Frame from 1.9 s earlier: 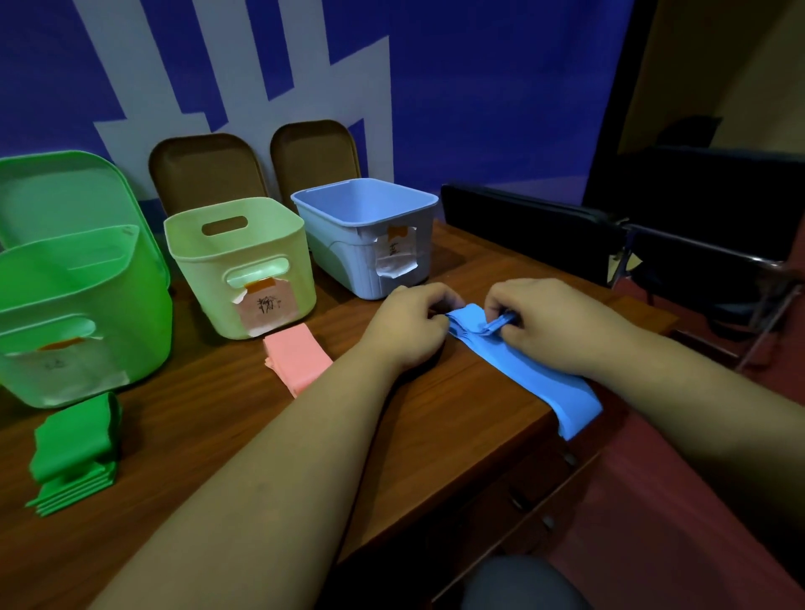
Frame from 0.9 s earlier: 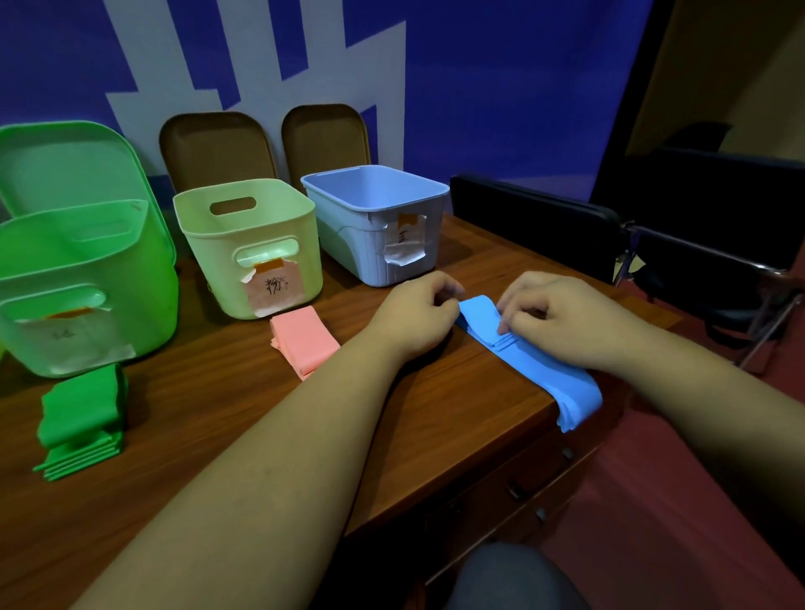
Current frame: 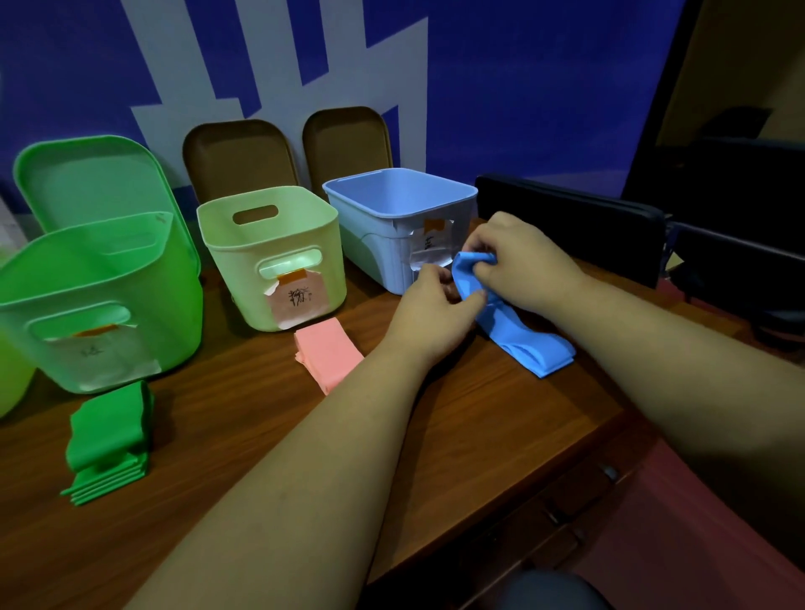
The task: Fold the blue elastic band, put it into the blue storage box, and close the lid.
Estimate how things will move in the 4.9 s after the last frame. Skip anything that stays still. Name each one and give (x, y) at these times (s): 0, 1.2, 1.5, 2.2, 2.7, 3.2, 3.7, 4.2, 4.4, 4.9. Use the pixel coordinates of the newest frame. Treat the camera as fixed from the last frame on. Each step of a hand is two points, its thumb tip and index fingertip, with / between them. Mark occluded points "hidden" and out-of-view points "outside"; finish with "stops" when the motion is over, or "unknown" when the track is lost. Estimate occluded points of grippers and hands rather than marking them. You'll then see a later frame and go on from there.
blue elastic band: (503, 321) (514, 345) (519, 341) (530, 323) (522, 241) (444, 112) (406, 183) (403, 240) (403, 226) hidden
pink elastic band: (328, 353) (328, 353) (328, 353) (328, 353) (328, 353) (328, 353) (328, 353) (348, 362) (346, 345) (295, 86)
left hand: (480, 288)/(457, 279) (475, 310)/(491, 306) (491, 307)/(489, 309) (512, 323)/(512, 315) (505, 266)/(483, 260) (386, 245)/(387, 270) (328, 319)/(324, 324) (318, 337)/(323, 324) (321, 317)/(325, 322) (295, 94)/(271, 113)
right hand: (484, 269)/(468, 258) (540, 340)/(528, 349) (535, 343)/(537, 361) (552, 341)/(543, 330) (550, 242)/(561, 255) (455, 126)/(458, 112) (409, 183)/(404, 181) (399, 231)/(392, 239) (393, 199)/(387, 210) (325, 91)/(326, 100)

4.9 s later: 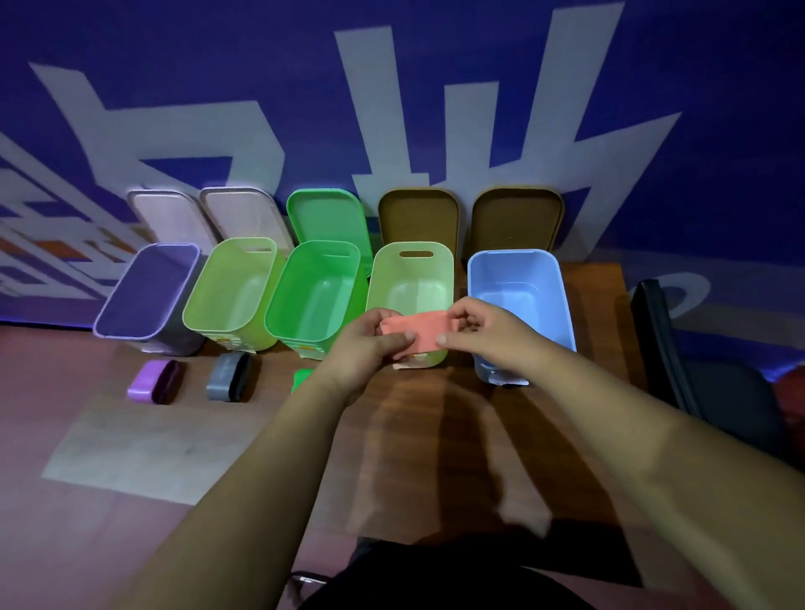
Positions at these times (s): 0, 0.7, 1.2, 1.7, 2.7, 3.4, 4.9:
pink elastic band: (418, 332) (393, 307) (401, 336) (400, 319) stops
green elastic band: (302, 379) (302, 379) (312, 402) (313, 399) (305, 326) (316, 330) (324, 316)
gray elastic band: (230, 376) (230, 376) (230, 376) (230, 376) (230, 376) hidden (218, 357)
left hand: (415, 340)/(404, 328) (299, 379)/(308, 363) (302, 387)/(315, 364) (301, 381)/(309, 371) (285, 345)/(293, 336) (220, 369)/(240, 347) (205, 367)/(207, 359)
right hand: (438, 335)/(443, 325) (404, 303)/(406, 298) (399, 328)/(403, 321) (403, 301)/(395, 304) (303, 316)/(311, 301) (311, 328)/(311, 319) (219, 370)/(231, 353)

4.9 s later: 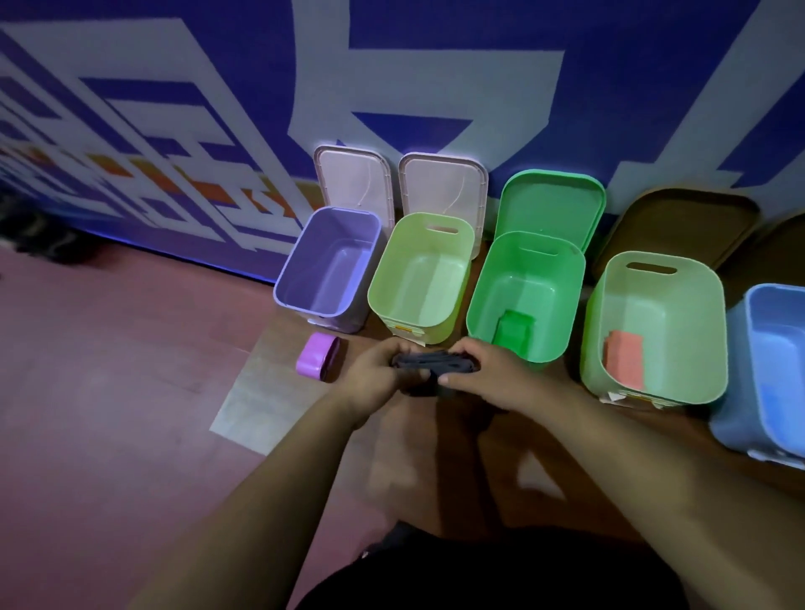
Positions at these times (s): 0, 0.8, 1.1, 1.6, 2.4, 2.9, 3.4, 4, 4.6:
gray elastic band: (433, 366) (413, 291) (418, 312) (412, 304) stops
purple elastic band: (318, 355) (318, 355) hidden hidden (297, 295) (322, 263) (317, 281) (318, 287) (318, 287)
left hand: (427, 378)/(418, 364) (317, 352)/(323, 343) (315, 365)/(325, 338) (315, 358)/(326, 333) (290, 298)/(288, 294) (284, 265)/(289, 269) (280, 268)/(284, 261) (285, 222)/(291, 223) (306, 168)/(308, 151)
right hand: (440, 383)/(448, 363) (416, 291)/(415, 279) (413, 305)/(411, 298) (405, 296)/(417, 275) (292, 279)/(312, 269) (329, 267)/(333, 255) (336, 288)/(332, 289) (334, 211)/(335, 210) (369, 178)/(375, 164)

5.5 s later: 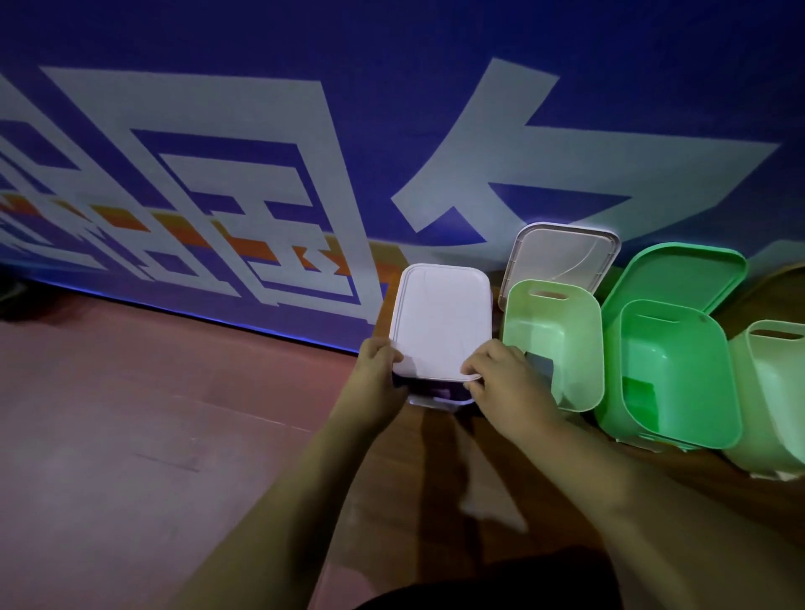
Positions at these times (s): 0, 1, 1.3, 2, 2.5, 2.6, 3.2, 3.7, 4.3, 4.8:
pale lilac lid: (440, 322) (439, 339) (439, 337) (429, 323) stops
pale lilac lid: (560, 258) (560, 258) (560, 258) (560, 258) (565, 264) (568, 271) (554, 345) (552, 347) (546, 344) (546, 344)
green lid: (675, 278) (675, 278) (675, 278) (675, 278) (675, 278) (675, 278) (675, 278) (675, 278) (672, 280) (682, 303)
left hand: (404, 390)/(396, 365) (394, 387)/(398, 376) (397, 386)/(398, 372) (525, 282)/(520, 252) (547, 254)/(550, 247) (544, 263)/(547, 258) (525, 401)/(531, 402) (549, 396)/(544, 388) (672, 272)/(679, 247) (695, 295)/(692, 284)
right hand: (474, 385)/(467, 375) (482, 416)/(472, 404) (481, 411)/(469, 399) (568, 289)/(562, 275) (603, 259)/(602, 256) (606, 269)/(604, 269) (588, 420)/(581, 410) (597, 404)/(587, 402) (738, 289)/(738, 251) (768, 304)/(750, 294)

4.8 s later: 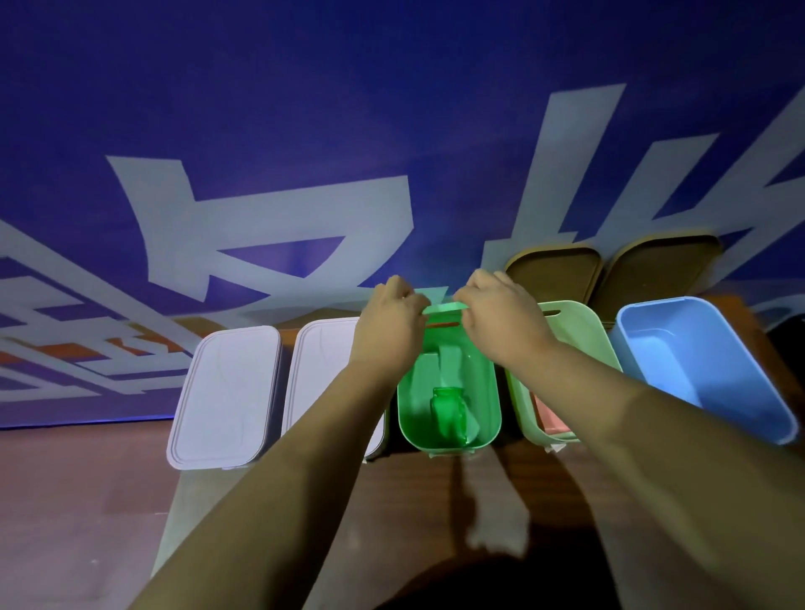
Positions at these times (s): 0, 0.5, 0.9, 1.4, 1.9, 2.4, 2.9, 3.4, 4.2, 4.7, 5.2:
green lid: (444, 312) (450, 367) (448, 378) (442, 387) (438, 386) (441, 380) stops
brown lid: (553, 274) (553, 274) (553, 274) (553, 274) (553, 274) (553, 274) (553, 274) (540, 278) (556, 348) (553, 367) (554, 369)
left hand: (418, 312)/(420, 301) (425, 436)/(433, 420) (419, 458)/(428, 448) (421, 470)/(433, 453) (444, 442)/(426, 372) (441, 438)/(435, 367) (472, 385)/(451, 348) (535, 280)/(535, 254) (575, 423)/(573, 400) (578, 454)/(579, 425) (598, 449)/(571, 409)
right hand: (470, 308)/(462, 300) (484, 430)/(472, 417) (488, 454)/(467, 434) (495, 460)/(466, 441) (452, 452)/(456, 400) (448, 444)/(461, 385) (511, 366)/(507, 357) (594, 274)/(580, 246) (643, 413)/(623, 400) (631, 455)/(612, 430) (637, 450)/(622, 434)

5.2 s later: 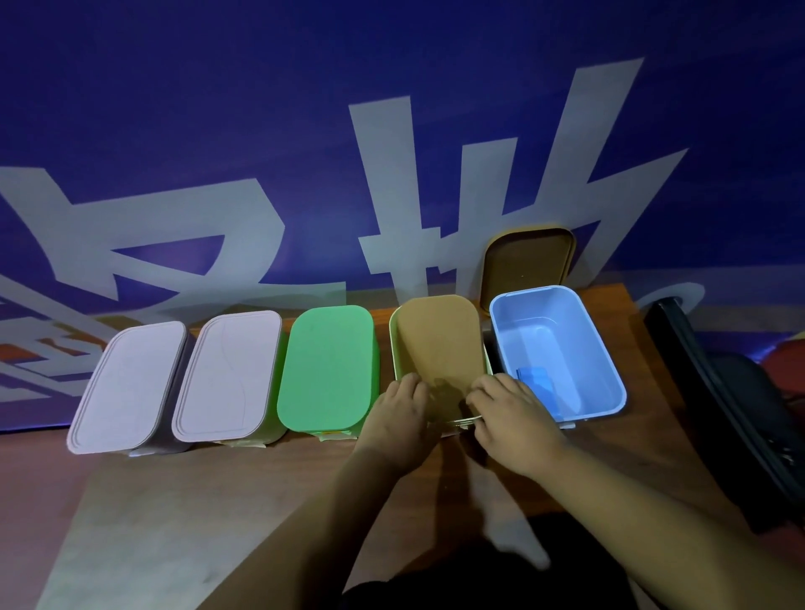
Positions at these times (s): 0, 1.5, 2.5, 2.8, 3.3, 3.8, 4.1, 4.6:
left hand: (443, 422)/(428, 387) (399, 299)/(401, 294) (416, 351)/(399, 326) (420, 326)/(400, 305) (439, 423)/(413, 350) (435, 409)/(407, 361) (427, 413)/(411, 371) (430, 394)/(407, 353)
right hand: (479, 421)/(472, 409) (484, 327)/(480, 310) (454, 338)/(471, 315) (458, 331)/(465, 309) (465, 378)/(460, 351) (470, 404)/(458, 355) (469, 405)/(458, 356) (466, 405)/(458, 374)

